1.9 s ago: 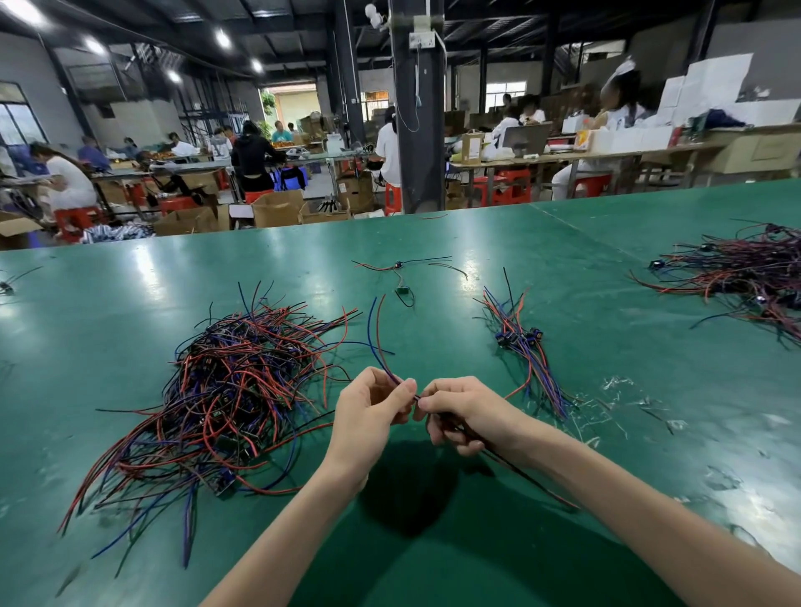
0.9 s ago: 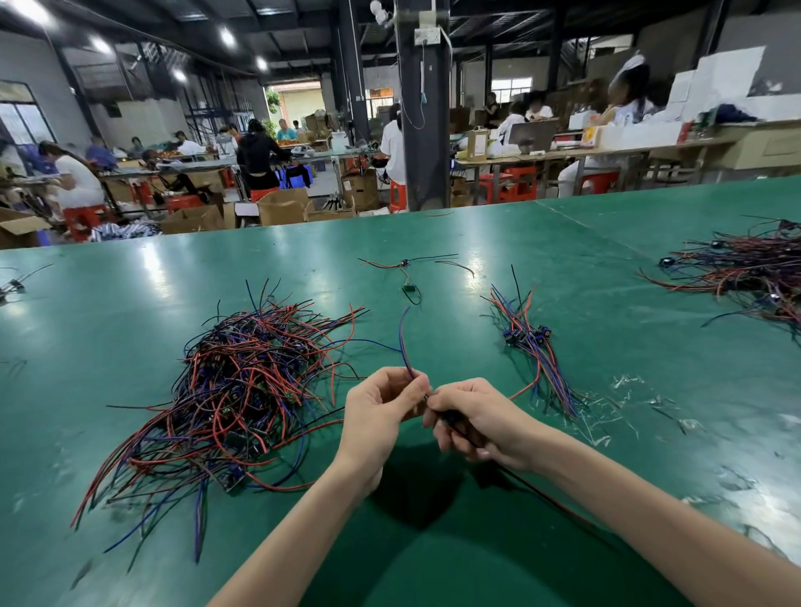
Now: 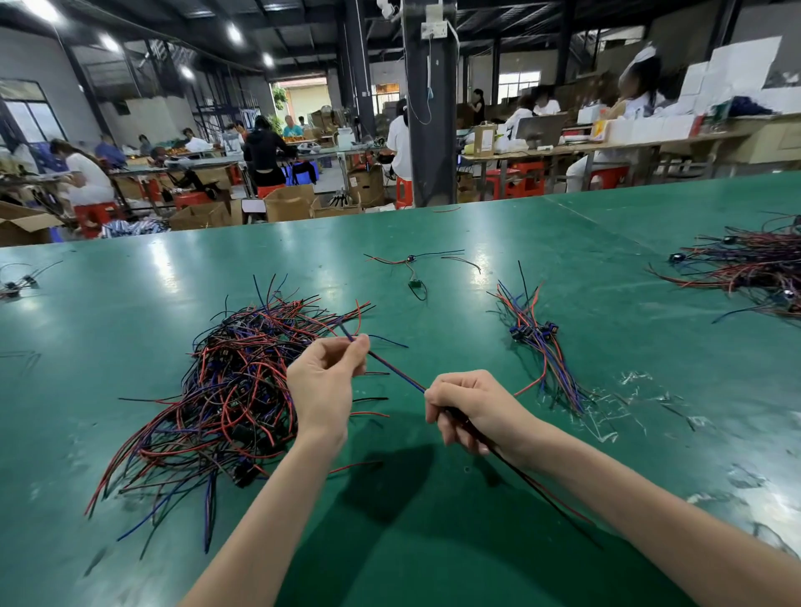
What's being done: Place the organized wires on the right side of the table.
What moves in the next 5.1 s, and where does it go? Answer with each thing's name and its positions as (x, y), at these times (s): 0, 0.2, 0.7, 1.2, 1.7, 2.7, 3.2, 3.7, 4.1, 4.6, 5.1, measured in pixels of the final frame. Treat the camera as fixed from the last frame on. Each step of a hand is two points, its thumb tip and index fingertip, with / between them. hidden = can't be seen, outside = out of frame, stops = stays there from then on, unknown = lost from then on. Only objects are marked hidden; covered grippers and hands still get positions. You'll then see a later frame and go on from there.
left hand: (364, 338)/(358, 345) (343, 331)/(338, 338) (344, 329)/(340, 343) (337, 333)/(337, 347) (350, 325)/(347, 331) (340, 331)/(342, 334) (349, 333)/(353, 340) stops
right hand: (427, 397)/(432, 418) (426, 400)/(431, 422) (428, 406)/(433, 429) (428, 405)/(433, 427) (433, 393)/(437, 414) (425, 396)/(429, 415) (440, 399)/(441, 417) (436, 401)/(439, 421) (433, 408)/(435, 426) stops

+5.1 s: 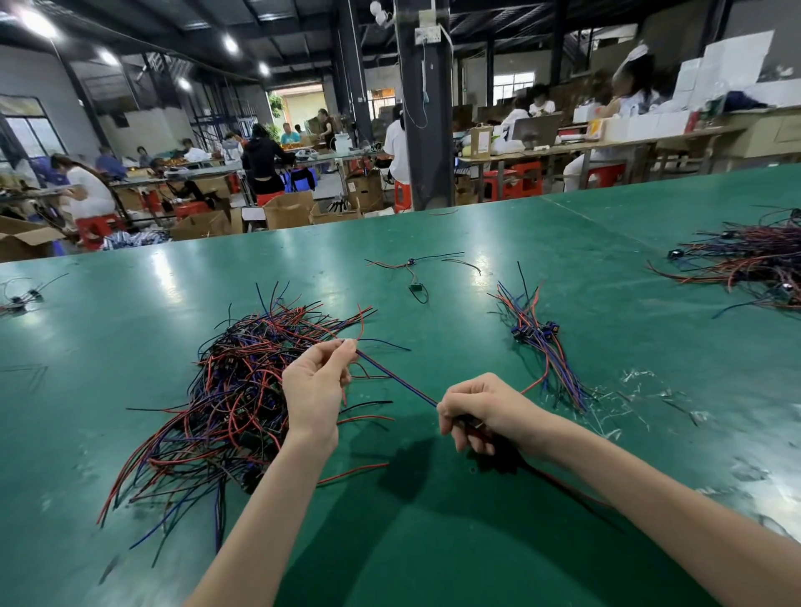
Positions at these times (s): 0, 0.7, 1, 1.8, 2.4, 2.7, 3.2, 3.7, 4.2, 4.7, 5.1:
small circuit module with red, blue and black wires: (467, 422) (468, 424) (466, 396) (452, 375) (478, 355) (495, 346) (502, 341) (515, 328) (458, 360) (462, 357) (501, 337)
left hand: (350, 343)/(352, 347) (351, 343)/(353, 348) (374, 346)/(376, 349) (453, 398)/(458, 403) (476, 414)/(478, 419) (491, 422)/(497, 422) (490, 420)/(495, 434) (466, 428)/(470, 429) (455, 391)/(462, 396) (466, 411)/(469, 416) (499, 435)/(498, 441)
right hand: (441, 413)/(444, 431) (436, 416)/(437, 435) (443, 382)/(433, 396) (440, 393)/(432, 373) (462, 371)/(462, 347) (477, 357)/(480, 336) (484, 352)/(491, 334) (494, 336)/(502, 322) (441, 376)/(441, 359) (446, 374)/(450, 355) (482, 353)/(493, 334)

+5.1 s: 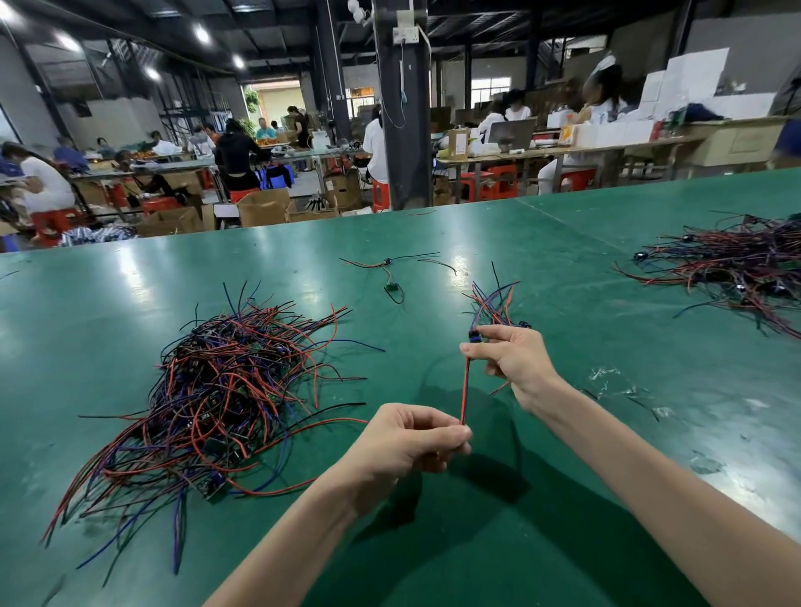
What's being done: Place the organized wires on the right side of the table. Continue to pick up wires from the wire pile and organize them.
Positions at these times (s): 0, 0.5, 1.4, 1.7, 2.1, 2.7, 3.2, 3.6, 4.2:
small circuit module with red, blue and black wires: (474, 337) (441, 350) (484, 303) (509, 324) hidden hidden hidden hidden hidden
small circuit module with red and black wires: hidden hidden hidden hidden hidden hidden (192, 359) (324, 322) (413, 380)
left hand: (471, 435)/(470, 441) (438, 398)/(449, 407) (471, 422)/(480, 424) (455, 409)/(469, 412) (381, 370)/(386, 360) (212, 396)/(218, 389) (169, 335)/(163, 337) (306, 326)/(309, 326) (393, 376)/(394, 368)
right hand: (456, 352)/(467, 334) (426, 368)/(425, 349) (471, 317)/(476, 301) (509, 334)/(514, 325) (479, 342)/(488, 328) (446, 377)/(445, 372) (444, 376)/(444, 374) (433, 372)/(431, 378) (418, 384)/(410, 376)

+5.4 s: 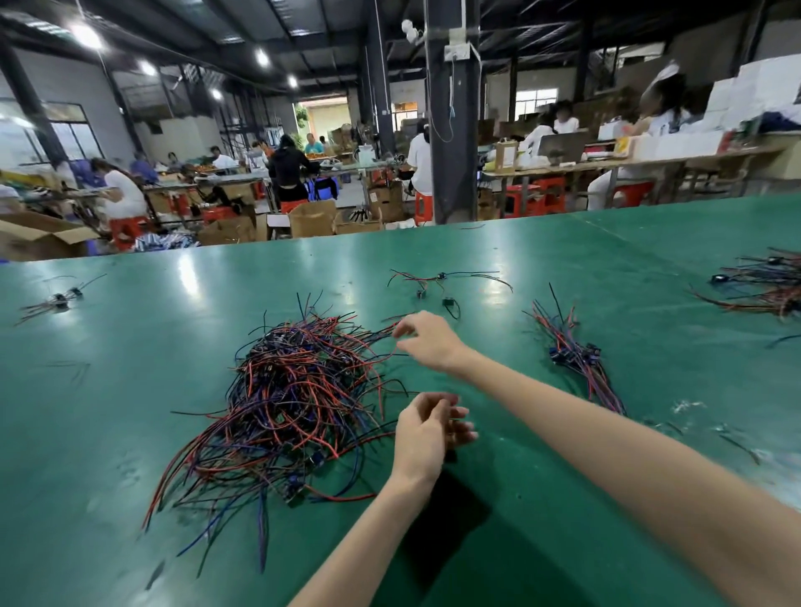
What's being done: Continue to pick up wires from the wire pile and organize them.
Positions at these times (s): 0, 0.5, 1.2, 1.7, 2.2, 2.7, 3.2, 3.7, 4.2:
green circuit board with red and black wires: (293, 488) (293, 488) (293, 488) (341, 459) (457, 369) (454, 360) (439, 285) (433, 285) (433, 285)
right hand: (404, 343)/(395, 337) (304, 359)/(313, 360) (486, 381)/(477, 389) (499, 380)/(488, 388) (498, 384)/(485, 389) (470, 407)/(453, 390) (495, 399)/(483, 399) (484, 408)/(474, 410) (482, 411)/(472, 413)

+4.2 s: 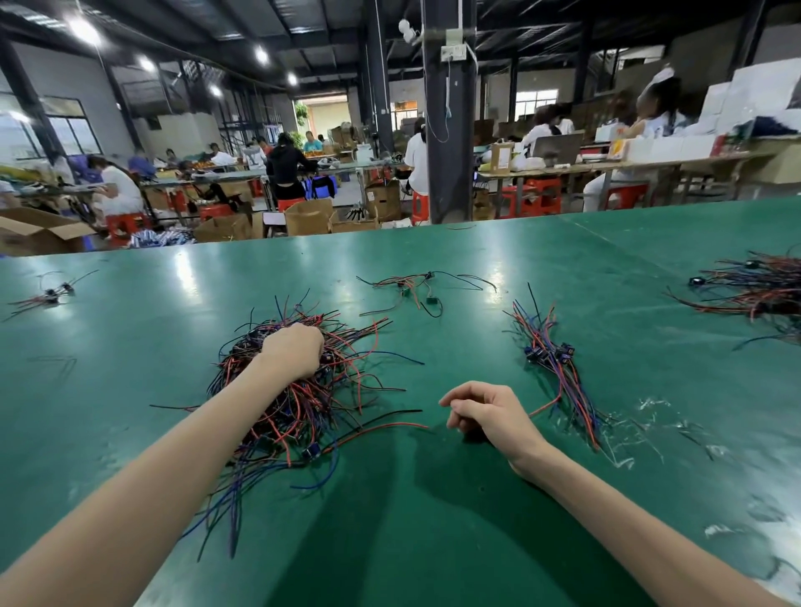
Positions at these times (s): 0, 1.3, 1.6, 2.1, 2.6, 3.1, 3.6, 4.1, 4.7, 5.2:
small circuit module with red, blue and black wires: hidden (429, 324) (455, 343) (443, 401) (442, 414) (451, 416) (464, 422) (467, 424) (471, 422) (464, 431)
left hand: (307, 358)/(311, 355) (428, 321)/(446, 314) (454, 339)/(459, 334) (438, 379)/(444, 390) (435, 386)/(434, 395) (436, 382)/(430, 386) (443, 395)/(442, 393) (447, 390)/(442, 393) (435, 378)/(443, 378) (373, 352)/(386, 365)
right hand: (453, 408)/(442, 409) (454, 405)/(443, 406) (461, 383)/(449, 398) (442, 414)/(434, 404) (433, 405)/(442, 423) (445, 407)/(441, 418) (445, 403)/(448, 426) (448, 406)/(451, 434) (455, 411)/(459, 438) (448, 419)/(451, 445)

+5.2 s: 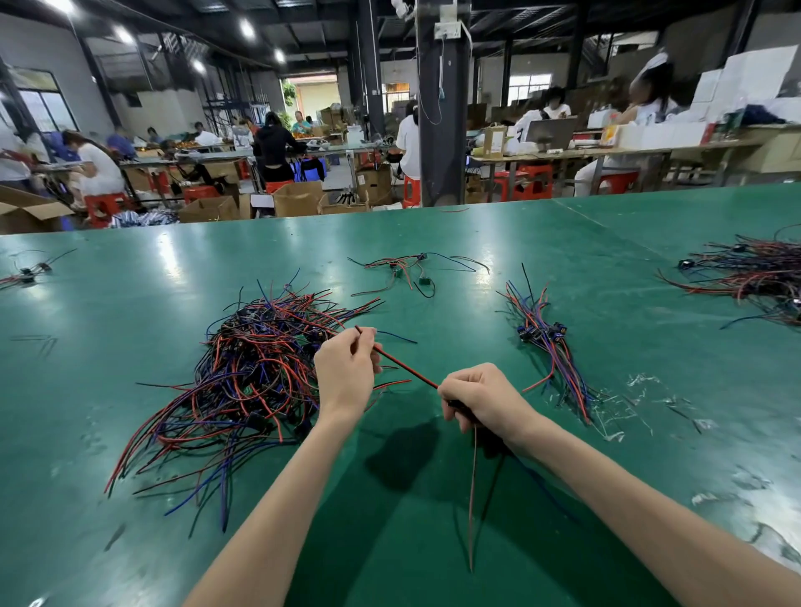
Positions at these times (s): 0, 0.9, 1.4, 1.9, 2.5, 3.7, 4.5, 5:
left hand: (366, 328)/(379, 341) (361, 321)/(376, 334) (444, 364)/(451, 377) (398, 340)/(404, 355) (363, 326)/(368, 352) (371, 325)/(377, 338) (337, 340)/(351, 341) (429, 351)/(441, 364)
right hand: (442, 393)/(445, 418) (447, 388)/(448, 413) (441, 376)/(444, 406) (438, 388)/(441, 413) (439, 392)/(438, 417) (437, 392)/(438, 418) (437, 401)/(437, 426) (441, 375)/(445, 404)

